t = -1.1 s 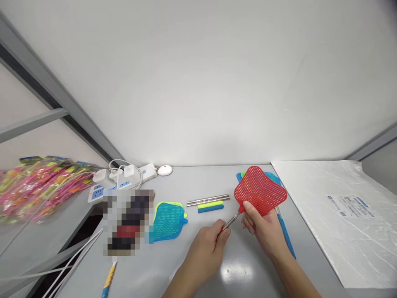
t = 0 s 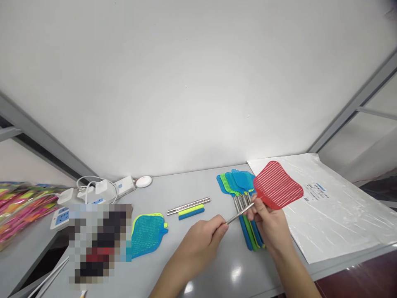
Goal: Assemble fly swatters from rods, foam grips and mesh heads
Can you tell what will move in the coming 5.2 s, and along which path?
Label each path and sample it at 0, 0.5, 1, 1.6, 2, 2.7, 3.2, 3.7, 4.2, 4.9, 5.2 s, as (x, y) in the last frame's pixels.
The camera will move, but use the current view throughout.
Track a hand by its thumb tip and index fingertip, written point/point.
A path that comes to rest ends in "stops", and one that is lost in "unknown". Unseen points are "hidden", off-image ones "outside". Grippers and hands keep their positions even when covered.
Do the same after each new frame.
red telescopic fly swatter: (251, 206) (251, 212) (253, 209) (258, 208) (259, 216) (242, 224) (215, 223) (215, 219) (231, 210) (242, 207) (253, 207)
left hand: (225, 224)/(223, 240) (223, 230)/(217, 238) (201, 229)/(199, 233) (174, 234)/(170, 241) (187, 244)/(188, 234) (145, 241)/(152, 268) (130, 229)/(144, 248) (171, 212)/(173, 238) (157, 212)/(160, 237) (149, 222)/(158, 242) (172, 218)/(182, 236)
right hand: (256, 198)/(253, 203) (232, 216)/(227, 224) (235, 213)/(230, 209) (273, 200)/(266, 202) (235, 215)/(228, 221) (245, 213)/(242, 218) (232, 215)/(226, 218) (247, 207)/(241, 209) (281, 193)/(274, 196) (255, 199)/(252, 203) (241, 208)/(237, 211)

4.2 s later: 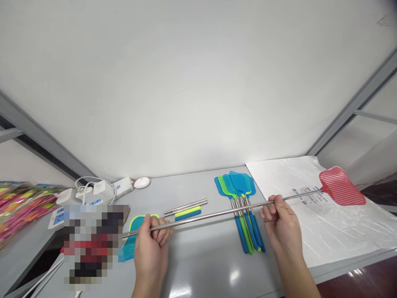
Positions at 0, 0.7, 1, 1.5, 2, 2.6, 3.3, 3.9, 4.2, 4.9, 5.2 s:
red telescopic fly swatter: (226, 212) (239, 209) (250, 208) (254, 223) (226, 213) (207, 218) (202, 215) (212, 209) (223, 205) (226, 203) (235, 205)
left hand: (153, 213)/(155, 238) (144, 223)/(153, 242) (167, 219)/(177, 237) (178, 213)/(186, 233) (150, 220)/(160, 237) (156, 216)/(164, 234) (96, 244)/(111, 257) (137, 228)/(148, 246) (160, 221)/(167, 243) (240, 238)/(242, 259) (252, 233)/(255, 262)
right hand: (277, 195)/(270, 199) (251, 201)/(247, 205) (237, 210)/(233, 213) (221, 221)/(216, 219) (227, 211)/(226, 211) (220, 210)/(214, 213) (247, 197)/(248, 211) (235, 200)/(236, 216) (243, 198)/(244, 216) (225, 207)/(224, 207) (236, 207)/(249, 222)

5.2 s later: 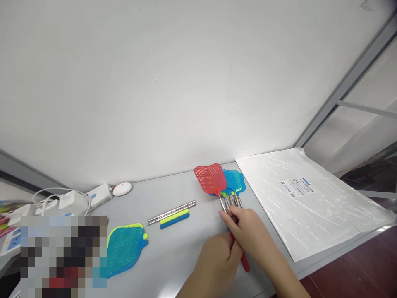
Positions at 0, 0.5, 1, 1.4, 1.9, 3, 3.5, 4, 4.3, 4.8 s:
red telescopic fly swatter: (223, 207) (236, 201) (228, 202) (229, 203) (231, 207) stops
blue foam grip: (175, 221) (175, 221) (175, 221) (175, 221) (175, 221) (175, 221) (175, 221) (175, 221) (176, 236) (160, 258)
telescopic metal rod: (172, 214) (172, 214) (172, 214) (172, 214) (172, 214) (172, 214) (172, 214) (172, 214) (169, 218) (179, 190)
left hand: (240, 237)/(244, 269) (233, 226)/(233, 236) (230, 239)/(233, 229) (240, 249)/(234, 222) (244, 252)/(233, 218) (238, 235)/(238, 210) (239, 238)/(236, 212) (163, 250)/(165, 231) (163, 256)/(165, 241) (158, 263)/(157, 256)
right hand: (223, 211)/(237, 226) (237, 204)/(240, 214) (232, 211)/(229, 201) (231, 209)/(230, 202) (241, 201)/(240, 202) (241, 205)/(236, 200) (245, 203)/(242, 200) (179, 209)/(180, 211) (173, 212)/(175, 215) (176, 199)/(177, 197)

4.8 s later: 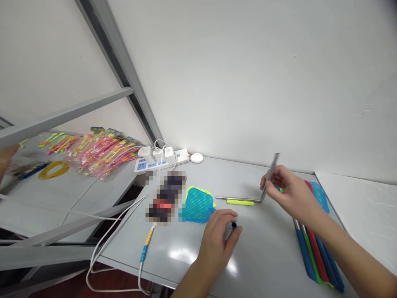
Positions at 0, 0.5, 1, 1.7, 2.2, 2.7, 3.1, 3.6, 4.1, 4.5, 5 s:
blue mesh swatter head: (197, 205) (197, 205) (197, 205) (197, 205) (197, 205) (197, 205) (193, 206) (199, 208) (285, 194) (318, 196) (312, 199)
blue foam grip: (233, 225) (234, 230) (232, 228) (233, 231) (233, 232) (220, 232) (222, 228) (225, 224) (229, 220) (243, 217) (243, 220)
telescopic metal rod: (270, 176) (266, 206) (255, 213) (236, 211) (238, 212) (219, 213) (162, 219) (187, 210) (245, 206) (259, 208) (257, 211)
left hand: (237, 229)/(237, 223) (242, 231)/(242, 227) (240, 229)/(242, 224) (240, 233)/(249, 227) (240, 232)/(250, 227) (226, 226)/(231, 228) (165, 232)/(176, 223) (184, 228)/(193, 223) (238, 220)/(239, 224) (254, 216)/(251, 218) (253, 218)/(254, 214)
right hand: (265, 183)/(266, 182) (261, 216)/(260, 212) (250, 218)/(244, 215) (232, 203)/(240, 228) (229, 205)/(236, 228) (238, 211)/(224, 197) (192, 219)/(192, 191) (197, 211)/(195, 191) (303, 197)/(287, 203) (329, 201)/(308, 198) (325, 203)/(306, 200)

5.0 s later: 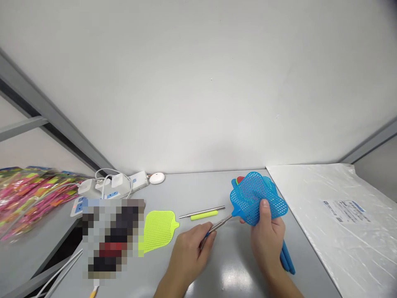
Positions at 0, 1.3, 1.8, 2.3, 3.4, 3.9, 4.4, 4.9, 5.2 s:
blue mesh swatter head: (258, 199) (248, 200) (254, 209) (330, 231) outside hidden hidden hidden hidden
blue foam grip: (205, 239) hidden hidden hidden outside hidden hidden outside outside
telescopic metal rod: (220, 223) (221, 230) (226, 246) (259, 265) outside outside hidden outside outside
left hand: (213, 235)/(215, 229) (215, 239)/(215, 250) (231, 249)/(238, 254) (228, 287)/outside outside outside unknown
right hand: (263, 201)/(253, 201) (234, 213)/(243, 225) (231, 230)/(234, 240) (289, 240)/(286, 247) outside outside outside outside outside

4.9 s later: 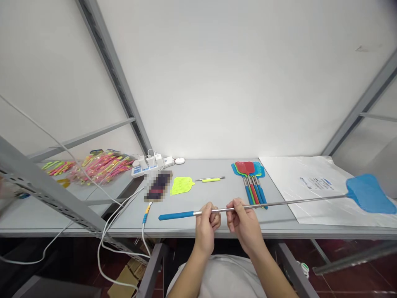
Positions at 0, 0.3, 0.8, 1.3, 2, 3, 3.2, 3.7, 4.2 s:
blue mesh swatter head: (370, 194) (381, 185) (396, 180) (396, 180) (395, 181) (374, 189) (367, 182) (355, 181) (349, 180)
blue foam grip: (176, 215) (153, 209) (167, 211) (175, 212) (168, 215) (161, 211) (155, 212) stops
telescopic metal rod: (270, 204) (270, 200) (282, 196) (291, 197) (280, 199) (261, 202) (254, 199) (252, 198) (249, 198)
left hand: (212, 203)/(212, 221) (182, 195)/(183, 214) (192, 201)/(202, 215) (155, 200)/(166, 210) (153, 205)/(162, 216) (150, 202)/(153, 213) (144, 204)/(145, 215) (144, 204)/(146, 214) (146, 205)/(150, 215)
right hand: (234, 201)/(227, 210) (261, 191)/(254, 201) (272, 188)/(265, 197) (279, 188)/(275, 197) (264, 193)/(252, 195) (254, 200)/(252, 201) (266, 196)/(260, 195) (277, 191)/(269, 192) (271, 193)/(264, 195)

